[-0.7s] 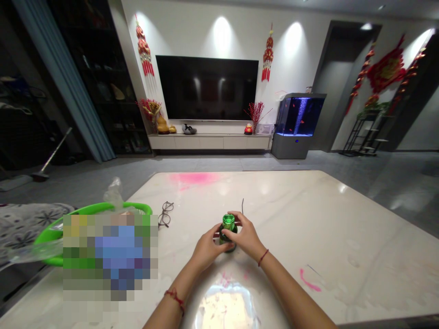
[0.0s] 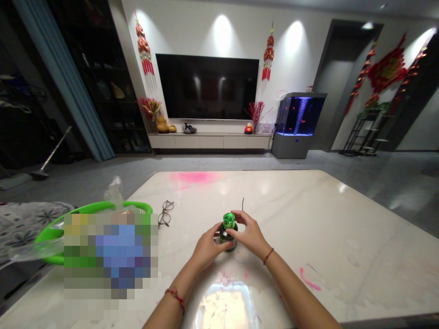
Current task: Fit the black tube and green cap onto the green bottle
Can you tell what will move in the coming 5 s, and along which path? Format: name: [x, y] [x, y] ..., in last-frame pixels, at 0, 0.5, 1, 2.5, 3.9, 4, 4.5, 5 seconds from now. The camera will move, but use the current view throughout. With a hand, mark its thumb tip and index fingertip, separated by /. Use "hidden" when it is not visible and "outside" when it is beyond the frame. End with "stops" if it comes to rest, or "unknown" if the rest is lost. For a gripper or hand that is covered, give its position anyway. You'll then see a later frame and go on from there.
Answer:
shiny green cap: [228, 220] [229, 221] [229, 222] [228, 221] [228, 213] [228, 213] [238, 222] [237, 220]
left hand: [232, 244]/[227, 223] [233, 245]/[227, 223] [233, 244]/[227, 223] [237, 246]/[232, 226] [233, 239]/[227, 223] [234, 240]/[227, 224] [235, 249]/[232, 233] [232, 250]/[230, 234]
right hand: [229, 230]/[230, 213] [234, 230]/[234, 216] [232, 233]/[232, 218] [227, 231]/[228, 217] [235, 218]/[235, 210] [235, 218]/[235, 210] [234, 215]/[236, 213] [235, 222]/[234, 205]

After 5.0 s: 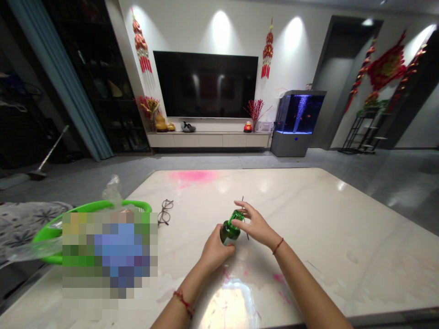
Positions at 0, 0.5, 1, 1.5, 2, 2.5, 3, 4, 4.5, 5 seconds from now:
right hand: [234, 220]/[234, 204] [232, 214]/[240, 210] [235, 221]/[236, 206] [238, 223]/[235, 210] [234, 213]/[242, 220] [238, 220]/[237, 209] [235, 213]/[238, 218] [239, 219]/[235, 211] [235, 213]/[236, 211] [238, 216]/[238, 206]

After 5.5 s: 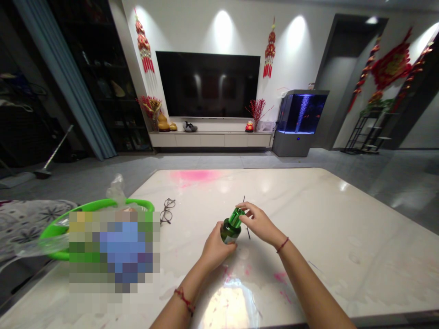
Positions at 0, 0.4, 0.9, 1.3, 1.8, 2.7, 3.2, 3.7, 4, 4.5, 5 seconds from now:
right hand: [241, 216]/[236, 208] [236, 211]/[241, 216] [240, 218]/[238, 211] [238, 215]/[237, 205] [238, 219]/[236, 207] [236, 220]/[233, 209] [239, 220]/[233, 210] [240, 216]/[234, 206] [239, 215]/[235, 206] [241, 215]/[237, 206] [243, 214]/[240, 207]

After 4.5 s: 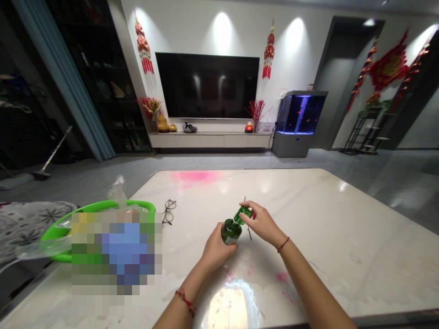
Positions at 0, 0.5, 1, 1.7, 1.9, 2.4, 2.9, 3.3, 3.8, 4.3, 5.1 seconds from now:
dark green glass bottle: [231, 232] [230, 232] [230, 229] [230, 229] [229, 229] [229, 227] [228, 225] [223, 223] [219, 221] [219, 216] [219, 214]
left hand: [233, 246]/[231, 228] [235, 245]/[231, 228] [238, 240]/[231, 223] [240, 241]/[230, 223] [239, 242]/[230, 224] [238, 239]/[230, 222] [236, 236]/[228, 220] [230, 235]/[220, 215] [222, 232]/[213, 213] [221, 225]/[214, 209] [217, 222]/[212, 212]

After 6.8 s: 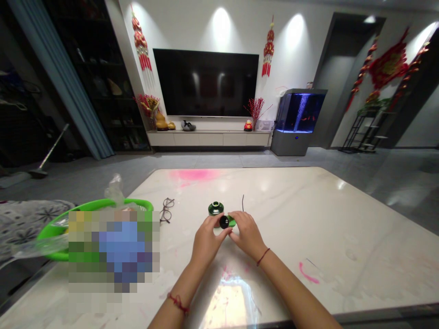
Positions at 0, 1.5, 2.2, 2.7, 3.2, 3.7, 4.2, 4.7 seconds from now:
shiny green cap: [227, 222] [268, 216] [274, 218] stops
left hand: [229, 228]/[225, 214] [233, 237]/[235, 238] [232, 241]/[237, 242] [232, 241]/[236, 242] [232, 239]/[236, 240] [230, 239]/[235, 239] [228, 238]/[232, 239] [228, 237]/[231, 238]
right hand: [232, 229]/[226, 217] [267, 221]/[266, 212] [270, 223]/[271, 216] [271, 223]/[270, 214] [271, 209]/[274, 201] [252, 214]/[249, 215] [243, 225]/[246, 226] [247, 224]/[247, 225]

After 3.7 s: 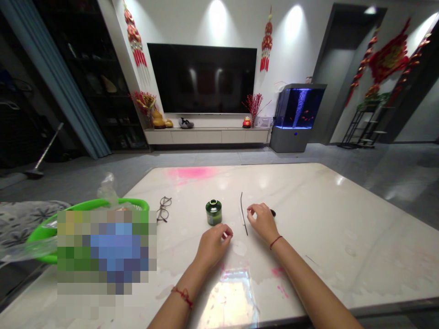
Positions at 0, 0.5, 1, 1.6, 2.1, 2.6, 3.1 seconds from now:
left hand: [228, 237]/[233, 238] [226, 237]/[230, 237] [226, 236]/[229, 236] [226, 230]/[227, 225] [227, 228]/[227, 227] [224, 223]/[223, 221] [216, 219]/[203, 207]
right hand: [250, 212]/[247, 213] [241, 223]/[244, 224] [245, 222]/[246, 223] [247, 206]/[246, 207] [241, 205]/[241, 205] [233, 210]/[234, 211] [238, 207]/[240, 213]

